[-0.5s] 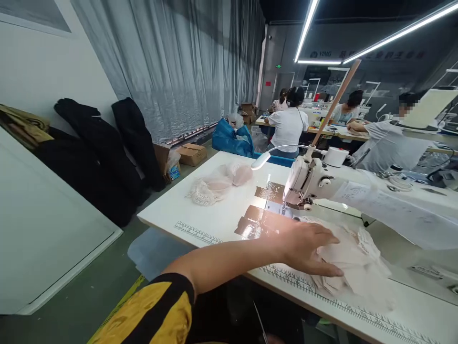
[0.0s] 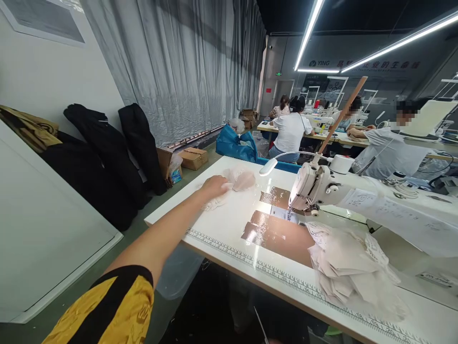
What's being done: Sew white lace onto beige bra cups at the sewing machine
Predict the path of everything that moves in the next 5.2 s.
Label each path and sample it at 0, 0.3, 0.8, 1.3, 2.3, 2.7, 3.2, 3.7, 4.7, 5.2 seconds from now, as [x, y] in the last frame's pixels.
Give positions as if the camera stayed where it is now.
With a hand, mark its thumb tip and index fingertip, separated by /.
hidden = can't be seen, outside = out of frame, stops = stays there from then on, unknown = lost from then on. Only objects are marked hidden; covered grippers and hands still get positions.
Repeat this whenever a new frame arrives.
red-handled scissors: hidden hidden [272, 326] [246, 319] [234, 317] [237, 316] [241, 322] [263, 338] [250, 341] [250, 339]
beige bra cup pair with white lace: [230, 183] [232, 185] [234, 266] [226, 279] [220, 284] [220, 284] [235, 259] [206, 305] [205, 324] [207, 323]
left hand: [230, 189]/[228, 185] [237, 188]/[236, 188] [230, 263]/[230, 279] [219, 281]/[217, 296] [209, 287]/[215, 293] [209, 286]/[215, 293] [206, 287]/[213, 281] [216, 281]/[220, 291] [218, 306]/[227, 311] [220, 307]/[228, 312]

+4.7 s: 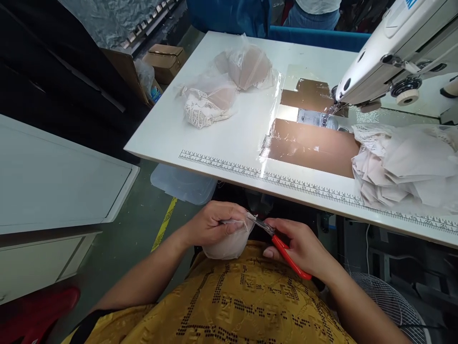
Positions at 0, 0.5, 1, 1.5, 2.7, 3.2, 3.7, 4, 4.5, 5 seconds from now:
red-handled scissors: [276, 240] [276, 239] [286, 232] [294, 239] hidden hidden hidden [290, 230] [265, 225] [256, 222]
beige bra cup pair with white lace: [230, 239] [233, 239] [241, 245] hidden [418, 157] stops
beige bra cup pair with white lace: [228, 86] [228, 86] [228, 86] [228, 86] [228, 86] [224, 78] [233, 120] [247, 183] [239, 197] [237, 199]
left hand: [242, 225]/[252, 228] [244, 225]/[254, 228] [247, 233]/[255, 217] unknown
right hand: [264, 252]/[260, 230] [264, 248]/[268, 240] [273, 235]/[274, 235] [283, 237]/[280, 232] unknown

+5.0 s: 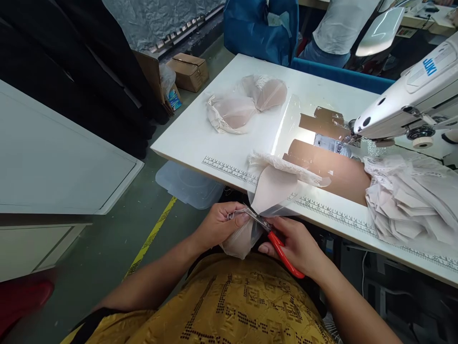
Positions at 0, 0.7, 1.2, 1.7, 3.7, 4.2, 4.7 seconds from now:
red-handled scissors: [272, 236] [277, 236] [307, 263] [298, 251] [300, 254] [309, 254] [310, 250]
beige bra cup pair with white lace: [255, 210] [256, 207] [279, 207] [239, 246] hidden outside [419, 193]
left hand: [250, 215]/[254, 220] [245, 214]/[250, 216] [271, 209]/[274, 213] [256, 233]/[265, 238] unknown
right hand: [259, 249]/[256, 221] [265, 241]/[267, 233] [292, 270]/[288, 255] [283, 255]/[281, 247] [291, 259]/[294, 260] [305, 262]/[299, 256] [307, 257]/[297, 248]

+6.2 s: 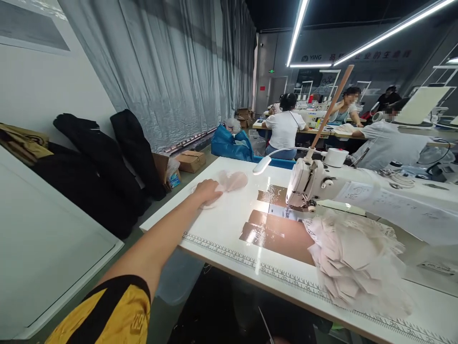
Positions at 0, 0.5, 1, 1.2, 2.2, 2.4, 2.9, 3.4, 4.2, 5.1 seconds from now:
red-handled scissors: hidden hidden hidden [263, 326] [229, 317] [231, 318] [236, 323] outside outside [245, 343]
beige bra cup pair with white lace: [222, 184] [222, 188] [219, 205] [216, 259] [214, 279] [215, 279] [216, 279] [229, 262] [194, 319] [196, 328]
left hand: [223, 191]/[221, 186] [223, 188]/[224, 191] [221, 193]/[220, 207] [213, 240]/[211, 261] [207, 288]/[207, 302] [207, 289]/[207, 304] [205, 291]/[204, 304] [219, 273]/[227, 279] [210, 308]/[217, 320] [214, 321]/[221, 335]

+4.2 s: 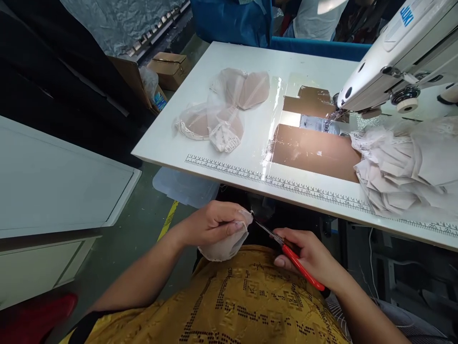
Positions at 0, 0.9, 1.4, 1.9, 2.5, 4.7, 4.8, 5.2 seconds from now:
red-handled scissors: [286, 248] [277, 243] [292, 240] [301, 243] [307, 239] [277, 228] [275, 228] [264, 224]
beige bra cup pair with white lace: [228, 239] [230, 247] [256, 251] outside [421, 161] [424, 156] stops
beige bra cup pair with white lace: [227, 109] [227, 109] [227, 109] [227, 109] [227, 109] hidden [249, 194] [246, 204]
left hand: [242, 228]/[250, 234] [248, 236]/[257, 244] [259, 243]/[268, 216] unknown
right hand: [274, 261]/[271, 247] [264, 256]/[268, 247] [280, 245]/[283, 245] [292, 247]/[293, 246] [299, 247]/[300, 244] [263, 240]/[262, 231] [260, 238]/[260, 230] [250, 235]/[249, 211]

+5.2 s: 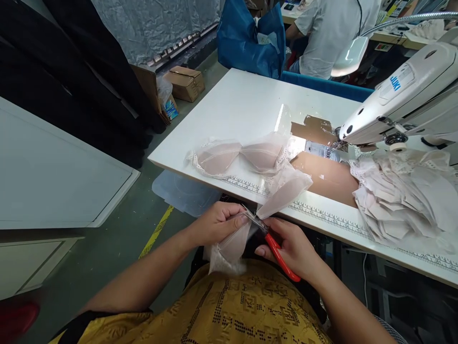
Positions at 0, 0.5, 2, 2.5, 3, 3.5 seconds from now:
red-handled scissors: [270, 239] [270, 239] [297, 185] [328, 201] [376, 274] [317, 279]
beige bra cup pair with white lace: [255, 218] [256, 218] hidden hidden [282, 224] [260, 251]
right hand: [256, 249]/[255, 225] [258, 249]/[255, 225] [297, 198]/[294, 166] [309, 212]/[324, 174] [351, 297]/[339, 232] [302, 297]/[293, 253]

